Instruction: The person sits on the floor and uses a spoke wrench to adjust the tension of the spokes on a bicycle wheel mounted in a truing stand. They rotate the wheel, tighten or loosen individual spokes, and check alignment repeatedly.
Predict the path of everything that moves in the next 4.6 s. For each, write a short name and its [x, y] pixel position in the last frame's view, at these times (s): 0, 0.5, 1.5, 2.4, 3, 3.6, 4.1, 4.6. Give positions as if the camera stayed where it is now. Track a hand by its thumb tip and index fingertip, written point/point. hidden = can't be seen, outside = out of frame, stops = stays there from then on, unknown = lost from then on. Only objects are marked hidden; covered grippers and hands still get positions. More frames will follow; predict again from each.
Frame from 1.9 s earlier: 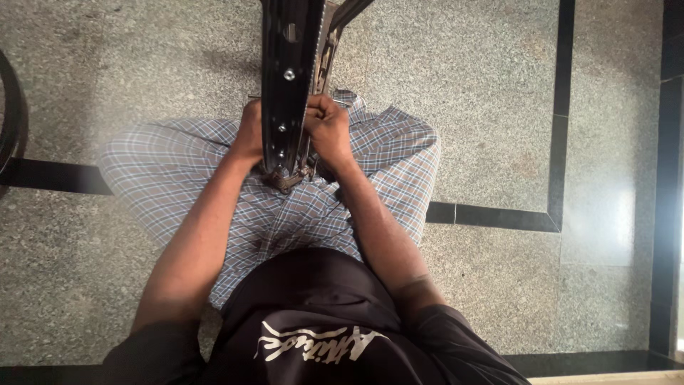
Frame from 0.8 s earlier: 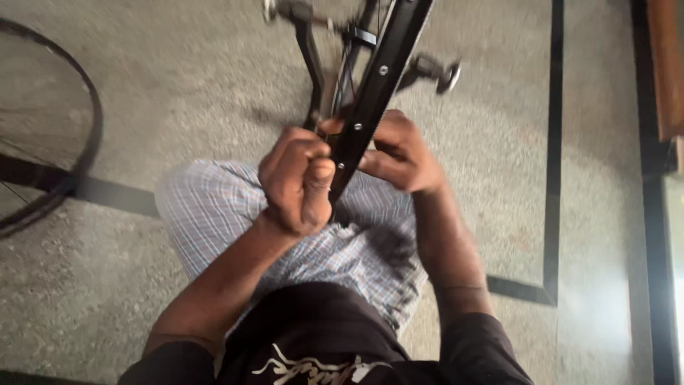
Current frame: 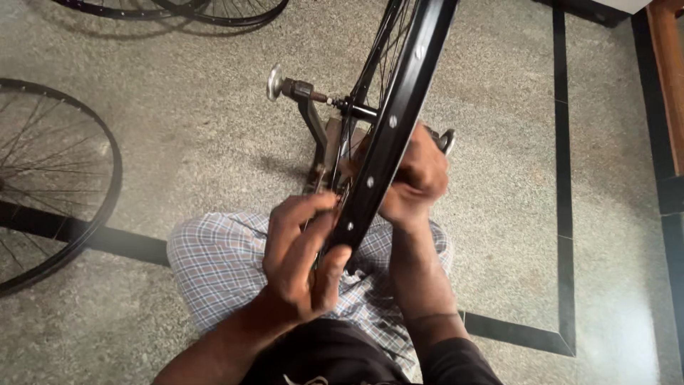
black spoked bicycle wheel: [383, 123] [381, 118] [385, 112] [383, 104] [383, 109] [393, 119] [386, 130] [360, 141]
small metal spoke wrench: hidden hidden hidden hidden [377, 191] [387, 181] [391, 177] [365, 190]
left hand: [349, 242]/[342, 205] [346, 225]/[338, 193] [337, 196]/[336, 160] [349, 209]/[348, 183] [361, 188]/[348, 158] [389, 132]/[386, 78] [372, 149]/[374, 99] [292, 191]/[287, 202]
right hand: [345, 162]/[371, 165] [356, 186]/[358, 181] [336, 182]/[371, 182] [398, 110]/[398, 102] [373, 172]/[371, 142] [374, 195]/[380, 183] [399, 179]/[397, 179] [371, 186]/[367, 186]

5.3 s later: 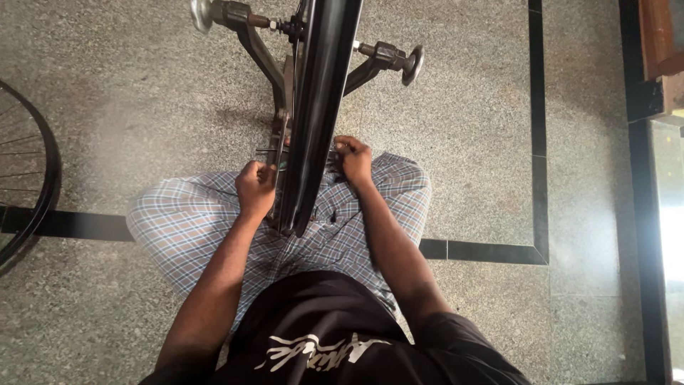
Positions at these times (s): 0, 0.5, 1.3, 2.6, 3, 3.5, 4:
left hand: [275, 166]/[268, 170] [274, 170]/[266, 175] [280, 198]/[282, 180] [289, 202]/[290, 183] stops
right hand: [337, 144]/[335, 139] [329, 121]/[329, 115] [328, 122]/[329, 118] [328, 124]/[329, 120] [331, 121]/[331, 117] [341, 112]/[330, 107] [337, 113]/[329, 108]

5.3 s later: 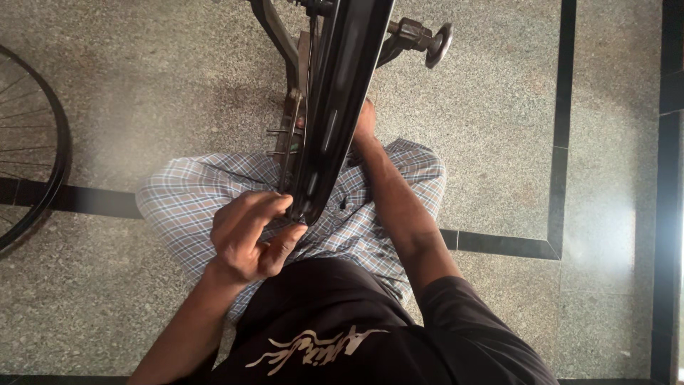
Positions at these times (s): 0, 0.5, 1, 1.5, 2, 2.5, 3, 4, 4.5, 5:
black spoked bicycle wheel: [339, 96] [339, 94] [332, 95] [307, 88] [339, 39] [348, 28] [356, 27] [379, 14] [379, 12] [389, 17]
small metal spoke wrench: hidden hidden hidden [355, 124] [342, 176] [347, 178] hidden hidden hidden hidden
left hand: [303, 224]/[288, 204] [300, 213]/[292, 209] [294, 204]/[300, 191] [297, 200]/[296, 189] [312, 217]/[311, 167] [286, 191]/[298, 129] [319, 190]/[309, 126] [340, 198]/[334, 165] [335, 209]/[330, 172] [346, 207]/[336, 173]
right hand: [340, 103]/[342, 102] [343, 99]/[344, 100] [349, 105]/[351, 98] [353, 134]/[357, 126] [327, 180]/[330, 161] [340, 192]/[339, 160] [356, 150]/[339, 132] [411, 62]/[377, 31] [399, 34]/[372, 75] [408, 99]/[398, 54]

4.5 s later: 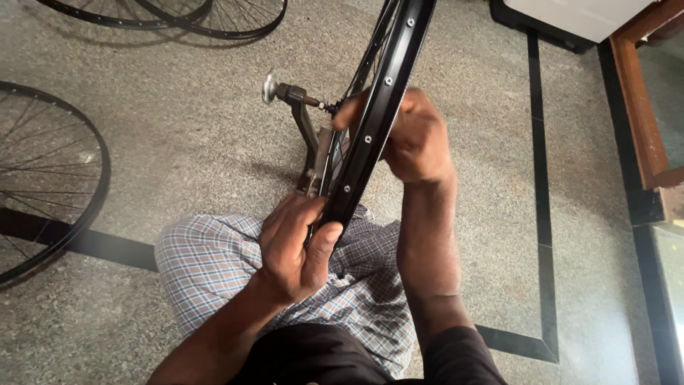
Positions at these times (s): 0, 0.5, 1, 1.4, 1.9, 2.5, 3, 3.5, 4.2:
black spoked bicycle wheel: [374, 110] [380, 114] [376, 112] [366, 117] [377, 115] [379, 118] [378, 121] [383, 135] [344, 164]
small metal spoke wrench: hidden hidden hidden [407, 90] hidden hidden [378, 186] hidden hidden
left hand: [336, 221]/[334, 197] [344, 223]/[338, 200] [337, 224]/[335, 204] [316, 205]/[317, 171] [339, 218]/[332, 195] [313, 205]/[318, 175] [344, 204]/[332, 147] outside [290, 190]/[293, 198]
right hand: [382, 114]/[366, 139] [389, 154]/[383, 128] [368, 135]/[362, 151] [414, 112]/[404, 101] [359, 198]/[355, 184] [369, 207]/[356, 182] [372, 186]/[358, 177] [401, 199]/[381, 193] [366, 198]/[361, 206]

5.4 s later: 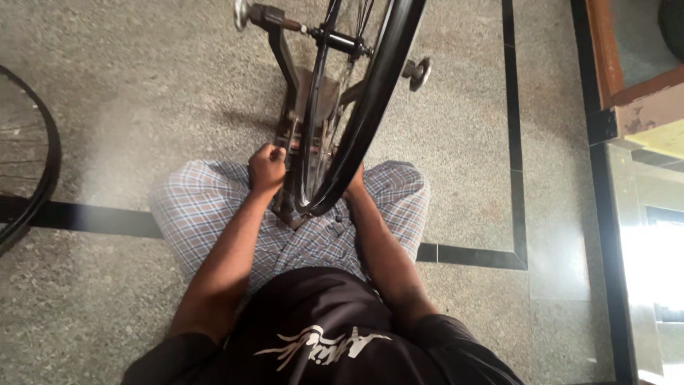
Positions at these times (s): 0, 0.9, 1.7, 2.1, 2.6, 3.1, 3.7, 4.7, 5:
right hand: [343, 148]/[333, 151] [317, 157]/[313, 155] [326, 161]/[318, 155] [324, 162]/[316, 159] [320, 160]/[315, 157] [321, 162]/[314, 156] [322, 161]/[315, 157] [341, 158]/[337, 153] [342, 160]/[339, 156]

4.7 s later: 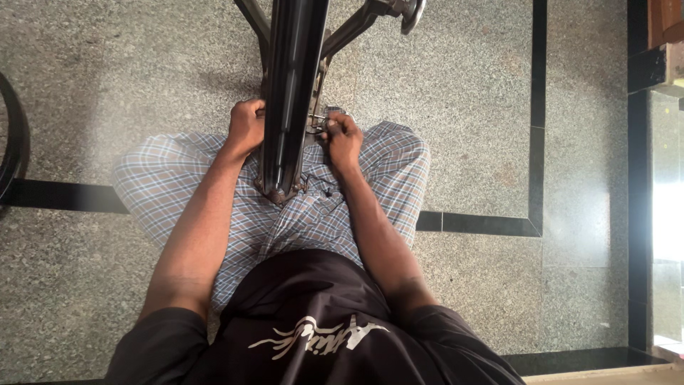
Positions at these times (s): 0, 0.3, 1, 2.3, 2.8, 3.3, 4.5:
black spoked bicycle wheel: [291, 88] [291, 88] [291, 88] [296, 91] [300, 92] [311, 94] [286, 112]
small metal spoke wrench: [328, 126] [332, 130] [322, 150] [301, 176] [301, 186] hidden [307, 145]
left hand: [277, 114]/[275, 115] [278, 113]/[275, 113] [280, 113]/[274, 114] [279, 114]/[276, 110] [279, 112]/[274, 114] [278, 112]/[275, 111] [257, 183]/[269, 180]
right hand: [333, 124]/[329, 118] [333, 127]/[330, 121] [325, 152]/[321, 145] [296, 180]/[300, 166] [290, 192]/[290, 185] [286, 203]/[292, 193] [313, 153]/[318, 140]

